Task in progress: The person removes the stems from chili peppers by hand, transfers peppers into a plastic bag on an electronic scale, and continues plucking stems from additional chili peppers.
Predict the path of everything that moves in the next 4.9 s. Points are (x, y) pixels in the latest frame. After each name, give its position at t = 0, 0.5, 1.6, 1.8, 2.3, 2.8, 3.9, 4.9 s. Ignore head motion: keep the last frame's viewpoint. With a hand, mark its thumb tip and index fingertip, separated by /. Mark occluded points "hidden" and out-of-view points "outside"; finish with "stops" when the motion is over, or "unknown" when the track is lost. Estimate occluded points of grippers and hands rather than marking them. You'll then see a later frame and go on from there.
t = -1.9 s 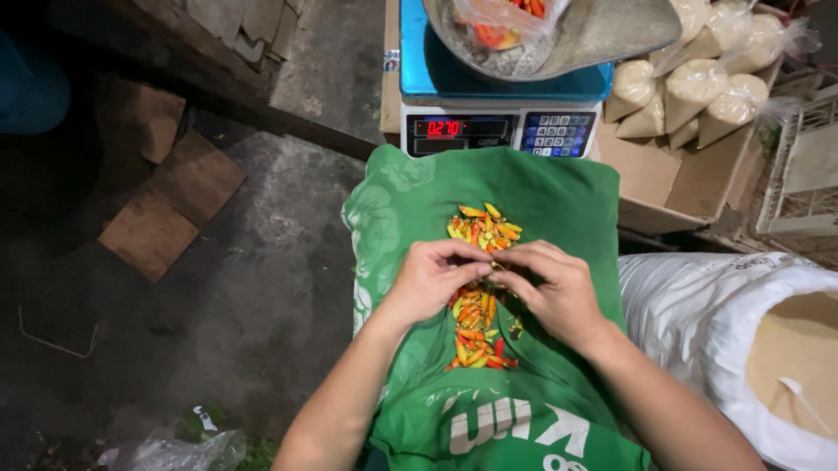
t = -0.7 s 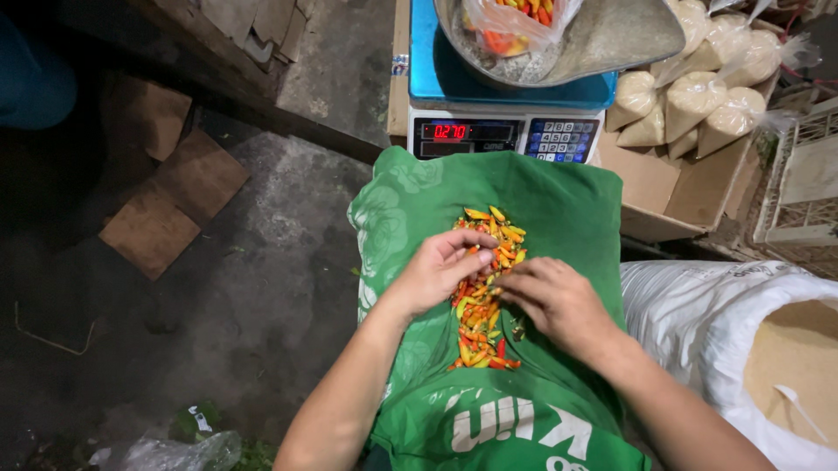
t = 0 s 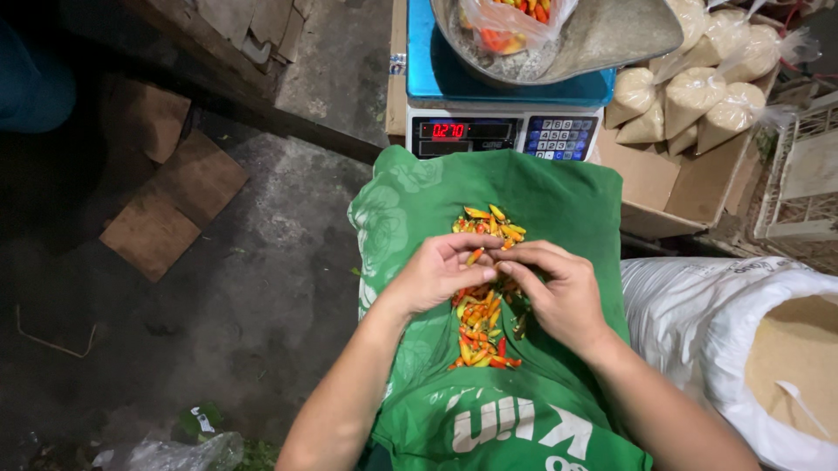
left hand: (488, 268)/(499, 245) (495, 275)/(501, 257) (481, 248)/(490, 240) (494, 267)/(497, 252) (483, 254)/(498, 243) (482, 246)/(494, 240) (481, 239)/(491, 236) (498, 272)/(504, 251)
right hand: (509, 265)/(505, 253) (508, 265)/(505, 266) (506, 305)/(507, 290) (512, 277)/(514, 263) (518, 286)/(507, 272) (493, 320)/(498, 301) (480, 335)/(466, 320) (522, 270)/(521, 260)

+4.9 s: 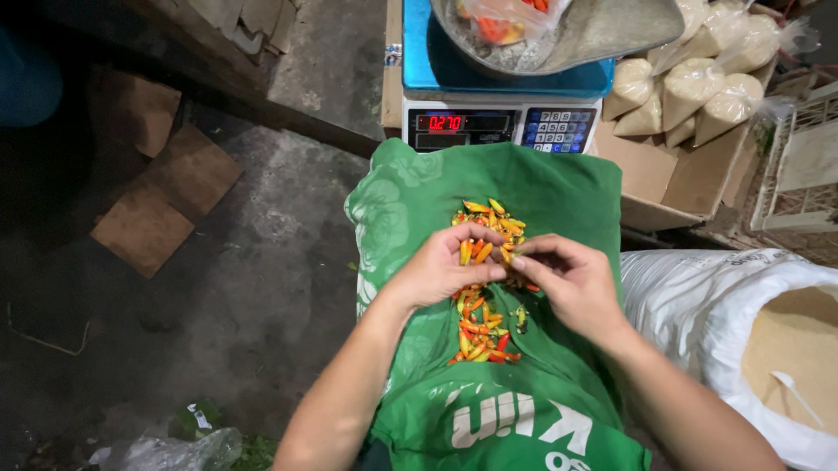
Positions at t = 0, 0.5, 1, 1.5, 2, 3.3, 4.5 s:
handful of chili peppers: (475, 253) (470, 257) (474, 255) (474, 255) (469, 252) (472, 255) (467, 268)
left hand: (496, 267)/(501, 246) (493, 265)/(496, 257) (476, 233)/(491, 230) (477, 231)/(492, 235) (494, 261)/(497, 250) (498, 266)/(500, 253) (475, 231)/(491, 239)
right hand: (520, 265)/(518, 255) (515, 251)/(508, 254) (482, 328)/(476, 306) (493, 304)/(488, 292) (509, 244)/(503, 246) (519, 254)/(514, 247) (520, 274)/(515, 257)

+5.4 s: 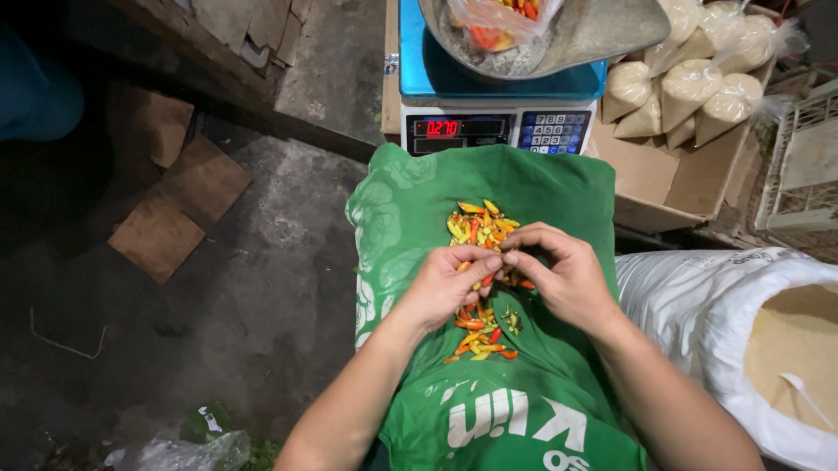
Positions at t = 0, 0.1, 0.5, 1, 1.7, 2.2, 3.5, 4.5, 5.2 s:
handful of chili peppers: (473, 273) (473, 273) (456, 265) (445, 258) (467, 264) (437, 253) (444, 263) (467, 277) (427, 276)
left hand: (495, 261)/(503, 263) (495, 262)/(501, 266) (464, 238)/(485, 242) (444, 231)/(461, 227) (496, 268)/(497, 262) (433, 223)/(451, 225) (444, 234)/(462, 235) (500, 288)/(501, 277) (440, 259)/(454, 246)
right hand: (512, 257)/(511, 252) (512, 257)/(511, 253) (514, 275)/(509, 272) (483, 311)/(483, 295) (518, 267)/(515, 264) (503, 274)/(496, 253) (486, 243)/(485, 227) (514, 276)/(508, 268) (491, 268)/(481, 247)

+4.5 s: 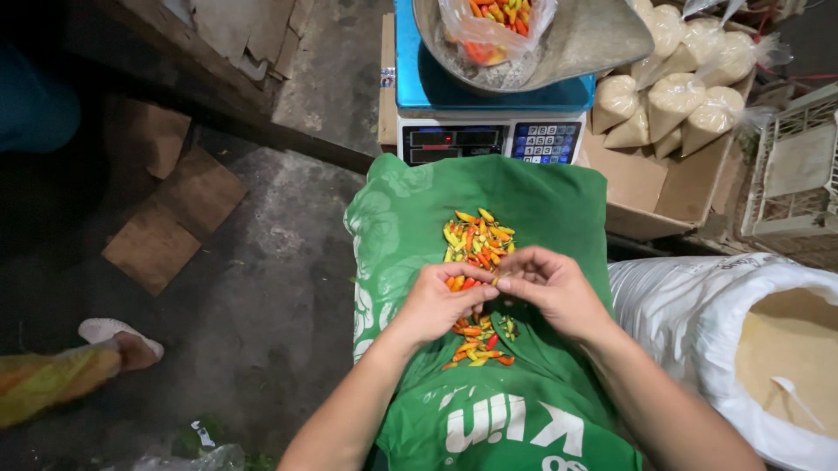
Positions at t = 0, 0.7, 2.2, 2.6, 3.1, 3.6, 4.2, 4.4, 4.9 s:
handful of chili peppers: (462, 281) (422, 281) (456, 280) (452, 278) (454, 281) (456, 288) (443, 296) (426, 281) (439, 291)
left hand: (495, 292)/(496, 282) (435, 264)/(449, 251) (472, 269)/(480, 265) (478, 275)/(482, 269) (480, 282)/(484, 278) (487, 296)/(484, 291) (474, 304)/(476, 298) (454, 286)/(454, 275) (471, 301)/(467, 296)
right hand: (508, 280)/(502, 272) (485, 273)/(475, 252) (504, 267)/(498, 267) (505, 273)/(500, 261) (509, 278)/(502, 285) (502, 292)/(496, 285) (501, 293)/(498, 303) (497, 284)/(488, 273) (488, 293)/(480, 283)

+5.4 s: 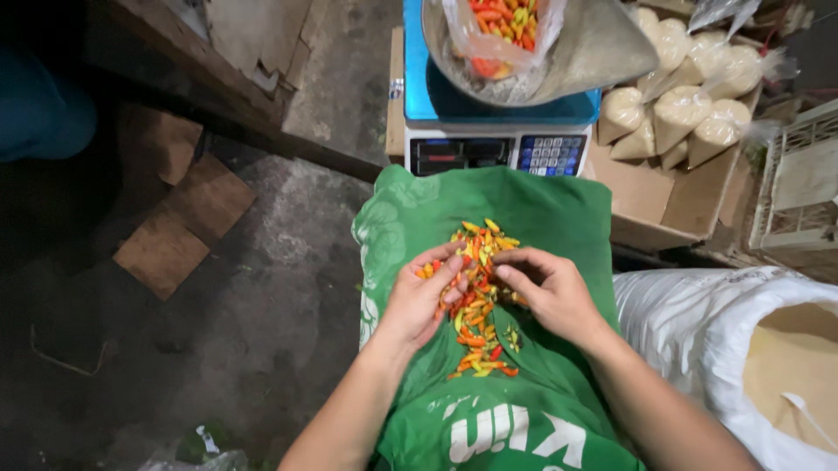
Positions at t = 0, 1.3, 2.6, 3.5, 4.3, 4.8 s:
small handful of chili peppers: hidden hidden (500, 266) (499, 275) (452, 238) (456, 239)
left hand: (462, 261)/(470, 247) (438, 238)/(440, 215) (486, 272)/(487, 267) (488, 272)/(493, 266) (455, 235)/(467, 226) (467, 239)/(474, 228)
right hand: (501, 273)/(495, 265) (476, 252)/(475, 220) (492, 277)/(499, 246) (513, 270)/(509, 271) (479, 268)/(491, 253) (486, 280)/(488, 258)

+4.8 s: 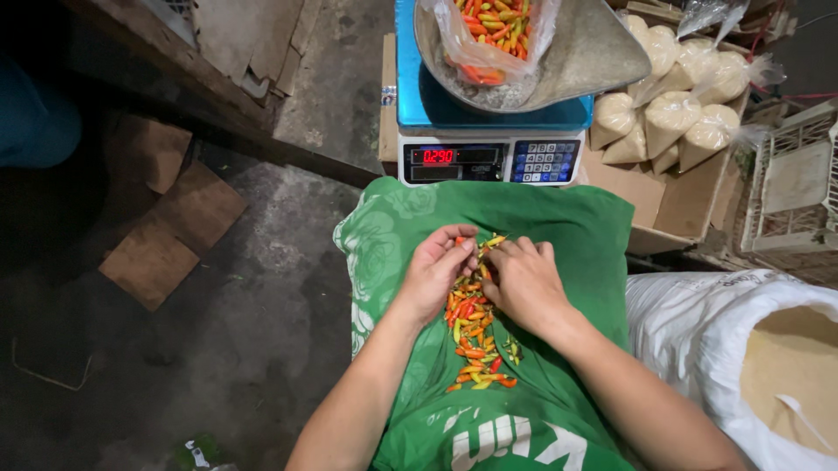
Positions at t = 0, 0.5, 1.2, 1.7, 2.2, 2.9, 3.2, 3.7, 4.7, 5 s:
small handful of chili peppers: (458, 242) (458, 242) (478, 266) (446, 238) (448, 238) (466, 257) (461, 261) (474, 268) (459, 247) (462, 250)
left hand: (469, 242)/(476, 231) (468, 245)/(474, 232) (492, 274)/(497, 261) (458, 236)/(462, 229) (459, 237)/(462, 231) (494, 266)/(498, 257) (493, 265)/(493, 261) (500, 274)/(496, 273) (478, 248)/(485, 243) (480, 251)/(486, 246)
right hand: (487, 284)/(490, 261) (485, 286)/(483, 271) (505, 262)/(502, 262) (483, 275)/(474, 256) (492, 274)/(496, 260) (523, 253)/(514, 250) (503, 275)/(504, 259) (508, 269)/(500, 253) (499, 291)/(501, 278) (516, 280)/(507, 261)

